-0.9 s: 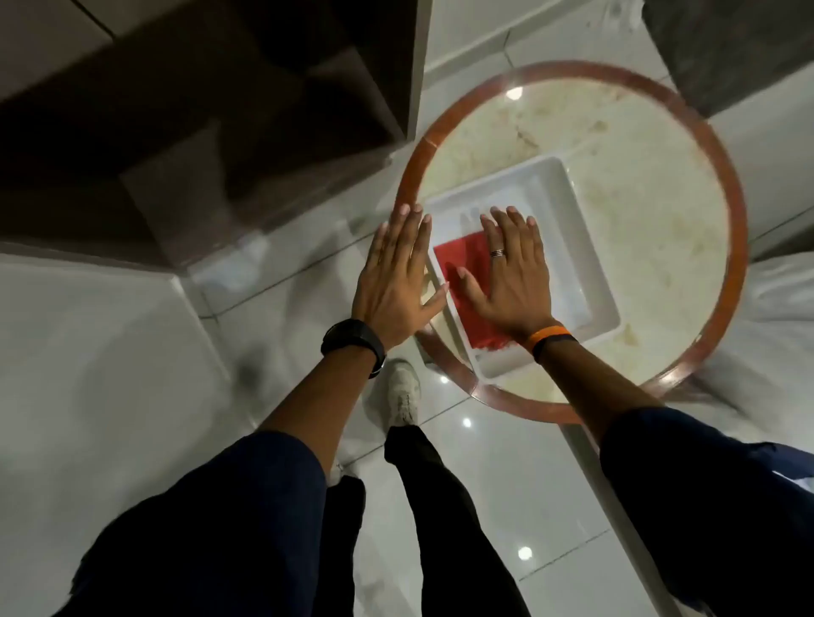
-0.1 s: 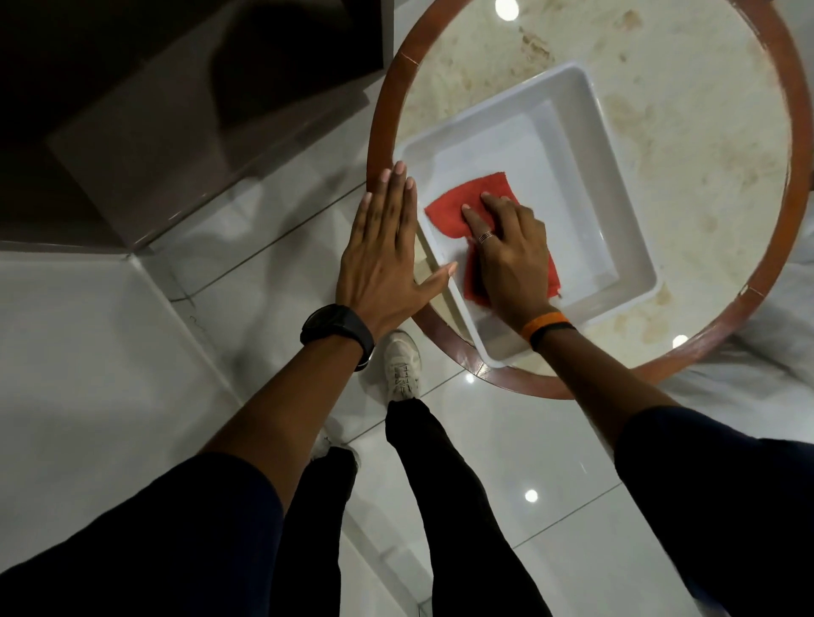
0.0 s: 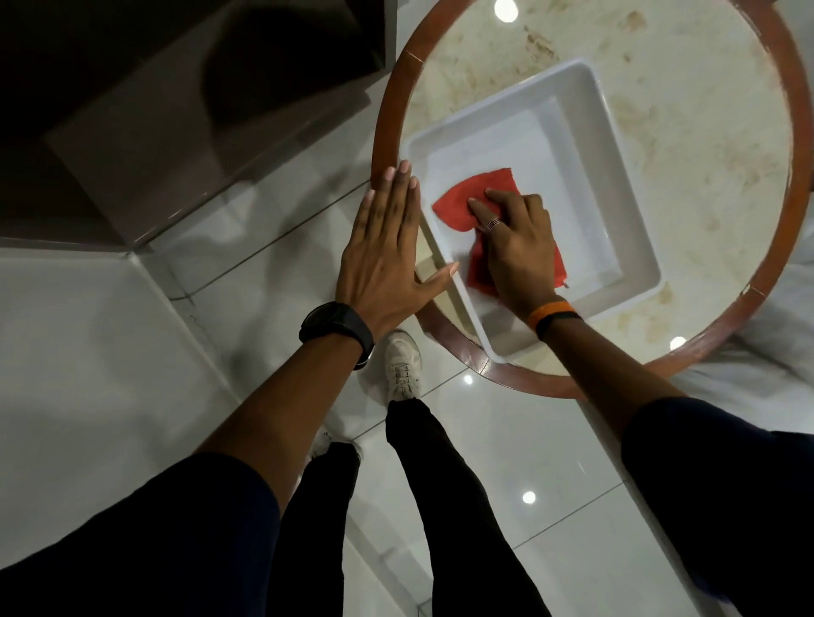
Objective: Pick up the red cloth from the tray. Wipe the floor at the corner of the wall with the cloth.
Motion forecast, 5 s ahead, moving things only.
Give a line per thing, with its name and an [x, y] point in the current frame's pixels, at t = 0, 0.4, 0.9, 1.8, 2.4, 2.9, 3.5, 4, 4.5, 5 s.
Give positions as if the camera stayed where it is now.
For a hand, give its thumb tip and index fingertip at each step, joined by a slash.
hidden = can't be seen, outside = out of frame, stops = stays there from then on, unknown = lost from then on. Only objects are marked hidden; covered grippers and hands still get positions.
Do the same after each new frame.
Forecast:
red cloth: [496, 233] [367, 222] [257, 356] [192, 330] [206, 349] [215, 364] [239, 389] [198, 342] [228, 374] [265, 412]
left hand: [449, 258]/[402, 178] [311, 284]/[252, 213] [203, 394]/[177, 345] [204, 381]/[180, 336] [201, 383]/[179, 338] [205, 395]/[186, 350] [216, 405]/[198, 362] [192, 379]/[176, 337] [194, 392]/[175, 349] [230, 413]/[224, 382]
right hand: [488, 221]/[490, 192] [386, 206]/[384, 173] [255, 346]/[258, 340] [189, 328]/[197, 316] [194, 338]/[203, 327] [204, 354]/[215, 341] [230, 385]/[239, 372] [192, 332]/[199, 321] [222, 364]/[229, 356] [273, 383]/[260, 394]

